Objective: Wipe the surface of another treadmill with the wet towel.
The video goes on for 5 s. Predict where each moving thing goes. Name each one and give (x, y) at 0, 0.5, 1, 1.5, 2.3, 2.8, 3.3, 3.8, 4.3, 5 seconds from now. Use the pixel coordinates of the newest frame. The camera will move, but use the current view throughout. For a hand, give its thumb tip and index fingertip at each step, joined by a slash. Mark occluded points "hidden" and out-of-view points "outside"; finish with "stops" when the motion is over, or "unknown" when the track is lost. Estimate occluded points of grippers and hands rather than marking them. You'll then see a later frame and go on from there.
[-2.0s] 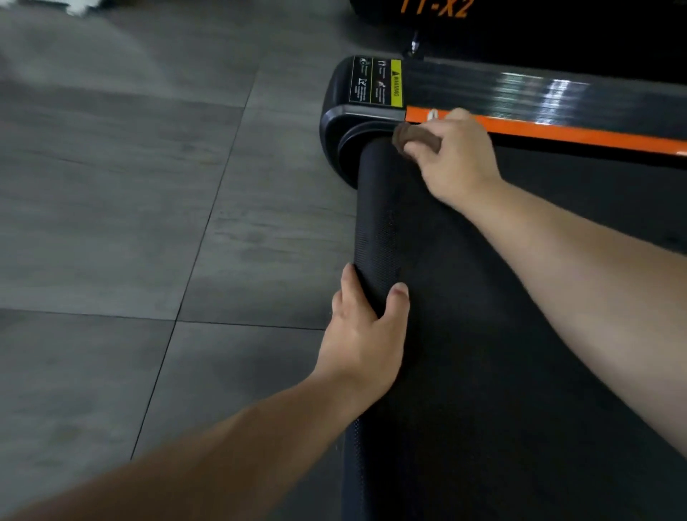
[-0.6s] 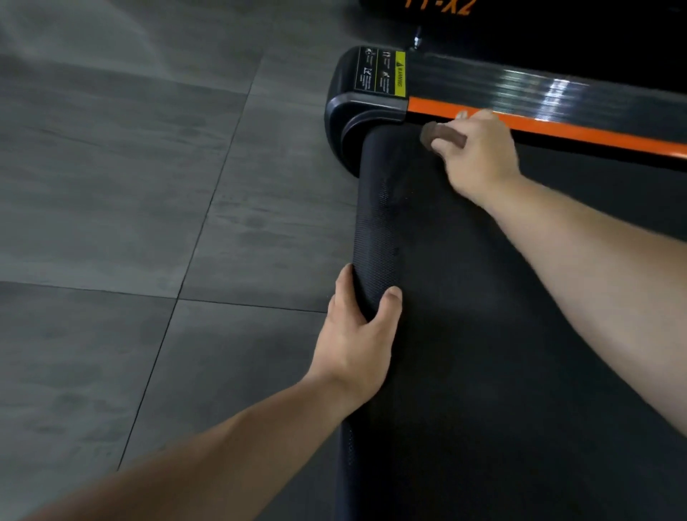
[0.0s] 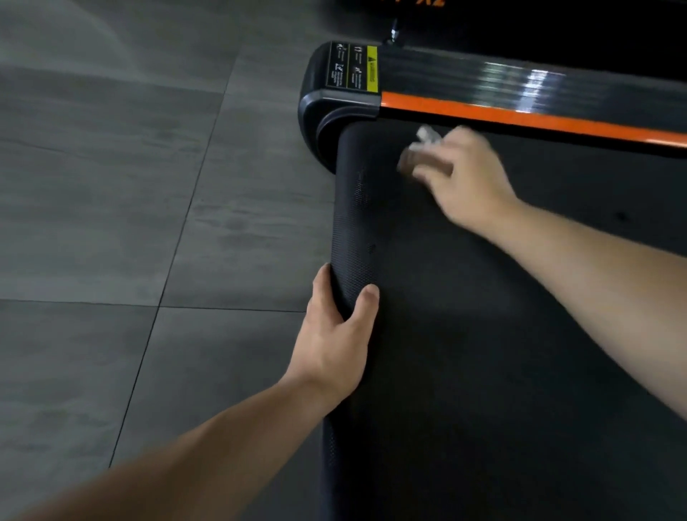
folded brown towel with white loop: (425, 160) (406, 200) (394, 321) (375, 206) (399, 362) (440, 488) (462, 380) (477, 370) (465, 186) (480, 127)
left hand: (367, 282)/(345, 257) (365, 281)/(332, 261) (364, 365)/(325, 323) (360, 387)/(345, 349) (334, 399)/(334, 361) (331, 402)/(332, 367) (352, 406)/(342, 374) (399, 313)/(386, 254) (426, 257)/(403, 208) (432, 260)/(407, 207)
right hand: (415, 168)/(413, 150) (394, 207)/(392, 182) (378, 335)/(362, 305) (360, 214)/(358, 195) (386, 375)/(378, 339) (426, 506)/(404, 460) (443, 396)/(439, 360) (460, 382)/(444, 350) (457, 192)/(451, 175) (472, 132)/(478, 143)

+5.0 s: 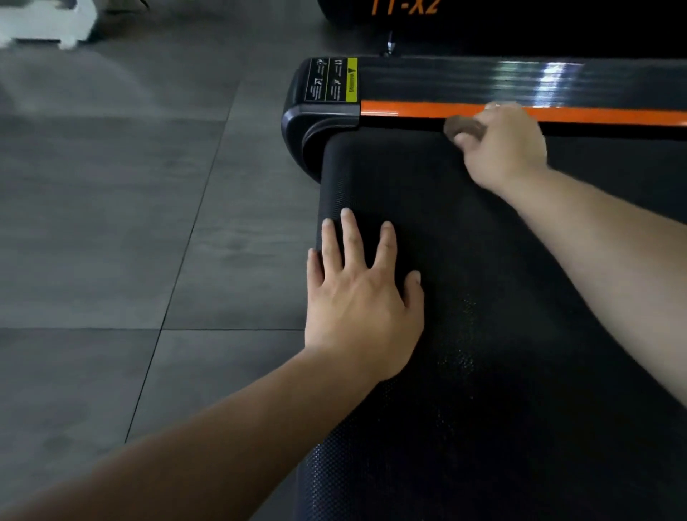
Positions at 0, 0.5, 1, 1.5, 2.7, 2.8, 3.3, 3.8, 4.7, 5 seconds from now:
folded brown towel with white loop: (466, 127) (444, 177) (514, 140) (484, 246) (591, 391) outside (667, 425) (605, 412) (586, 213) (592, 172)
left hand: (414, 269)/(386, 216) (427, 276)/(412, 225) (430, 275)/(413, 223) (426, 276)/(410, 225) (439, 348)/(428, 288) (437, 347)/(425, 287) (466, 350)/(460, 295) (498, 361)/(475, 298) (519, 319)/(481, 272) (551, 302)/(509, 248)
right hand: (458, 133)/(466, 143) (431, 189)/(428, 175) (509, 143)/(510, 147) (469, 255)/(460, 236) (572, 395)/(564, 375) outside (644, 430)/(632, 397) (593, 429)/(574, 387) (578, 221)/(573, 209) (587, 175)/(583, 169)

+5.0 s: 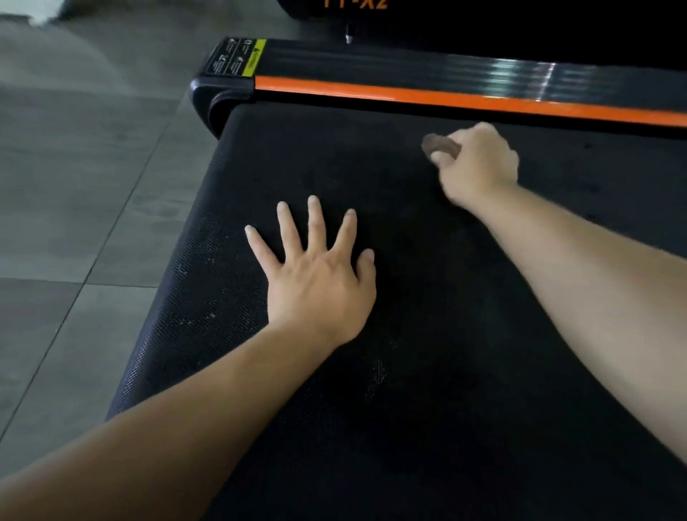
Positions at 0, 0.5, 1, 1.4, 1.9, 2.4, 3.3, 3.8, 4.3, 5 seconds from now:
folded brown towel with white loop: (442, 146) (371, 155) (424, 116) (454, 120) (464, 171) (486, 193) (466, 380) (514, 345) (529, 393) (526, 325)
left hand: (368, 249)/(347, 204) (375, 248)/(351, 205) (376, 250)/(352, 204) (377, 250)/(351, 206) (377, 249)/(350, 205) (376, 251)/(350, 206) (371, 250)/(346, 210) (415, 274)/(400, 235) (446, 271)/(417, 228) (450, 270)/(421, 225)
right hand: (434, 148)/(439, 144) (362, 165)/(364, 156) (419, 118)/(428, 122) (449, 125)/(458, 128) (456, 178)/(454, 166) (477, 195)/(479, 187) (453, 390)/(440, 361) (500, 355)/(495, 327) (513, 413)/(496, 379) (522, 338)/(503, 308)

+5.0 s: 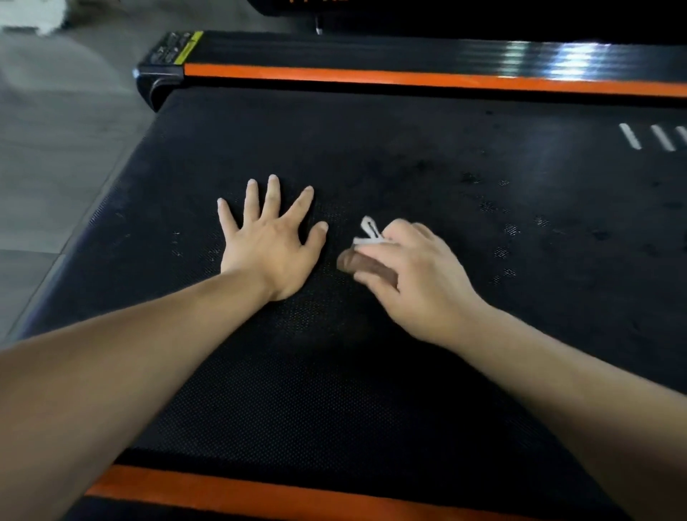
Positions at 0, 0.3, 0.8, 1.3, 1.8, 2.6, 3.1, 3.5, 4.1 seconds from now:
folded brown towel with white loop: (367, 262) (418, 160) (380, 179) (405, 120) (408, 101) (443, 135) (458, 184) (448, 270) (484, 300)
left hand: (321, 221)/(307, 185) (321, 221)/(306, 187) (358, 215)/(334, 180) (368, 210)/(349, 172) (369, 209)/(349, 172) (370, 210)/(350, 173) (369, 211)/(348, 175) (367, 212)/(346, 177) (392, 243)/(382, 210)
right hand: (357, 271)/(352, 249) (407, 166)/(411, 158) (371, 189)/(367, 171) (397, 128)/(400, 122) (403, 105)/(405, 104) (432, 145)/(434, 138) (450, 191)/(445, 182) (439, 278)/(427, 260) (478, 307)/(468, 284)

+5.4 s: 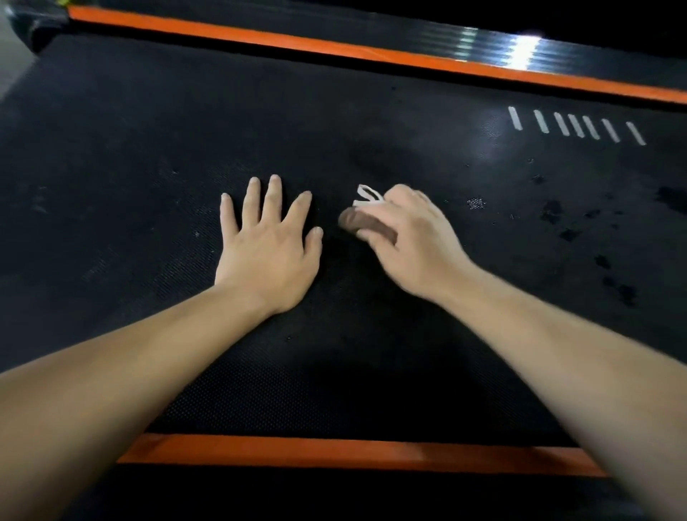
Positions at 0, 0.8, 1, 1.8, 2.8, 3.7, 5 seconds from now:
folded brown towel with white loop: (367, 221) (370, 165) (390, 140) (371, 90) (464, 118) (416, 286) (523, 221)
left hand: (314, 226)/(302, 190) (324, 209)/(309, 176) (353, 180)/(336, 149) (363, 181)/(345, 143) (363, 183)/(345, 148) (369, 237)/(367, 197) (423, 227)/(413, 192)
right hand: (360, 234)/(355, 214) (361, 174)/(354, 163) (384, 146)/(383, 134) (368, 96)/(371, 100) (459, 121)/(461, 121) (407, 292)/(395, 273) (511, 222)/(506, 210)

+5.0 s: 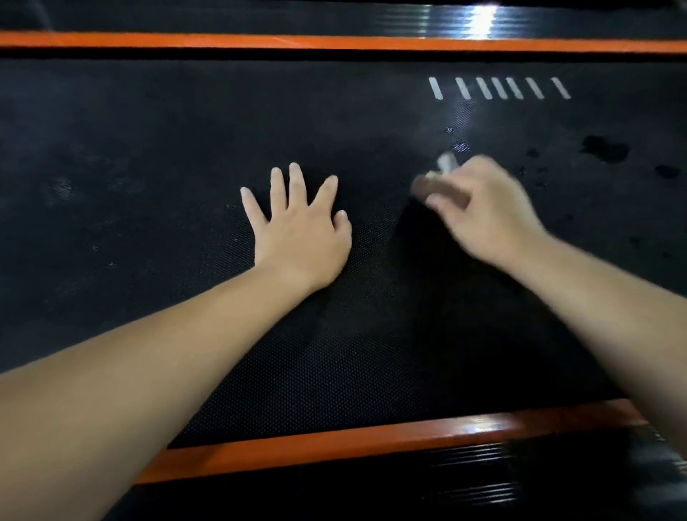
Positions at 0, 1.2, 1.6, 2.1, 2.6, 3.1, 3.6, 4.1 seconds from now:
folded brown towel with white loop: (440, 189) (421, 119) (380, 105) (376, 83) (415, 58) (418, 94) (483, 122) (471, 198)
left hand: (339, 209)/(329, 175) (351, 179)/(337, 148) (355, 180)/(339, 147) (355, 176)/(339, 144) (356, 179)/(338, 145) (356, 179)/(337, 148) (355, 180)/(338, 149) (398, 227)/(388, 191)
right hand: (426, 192)/(424, 181) (410, 124)/(420, 127) (374, 112)/(380, 107) (370, 92)/(376, 95) (410, 63)/(419, 70) (409, 104)/(410, 102) (469, 128)/(475, 126) (461, 206)/(456, 191)

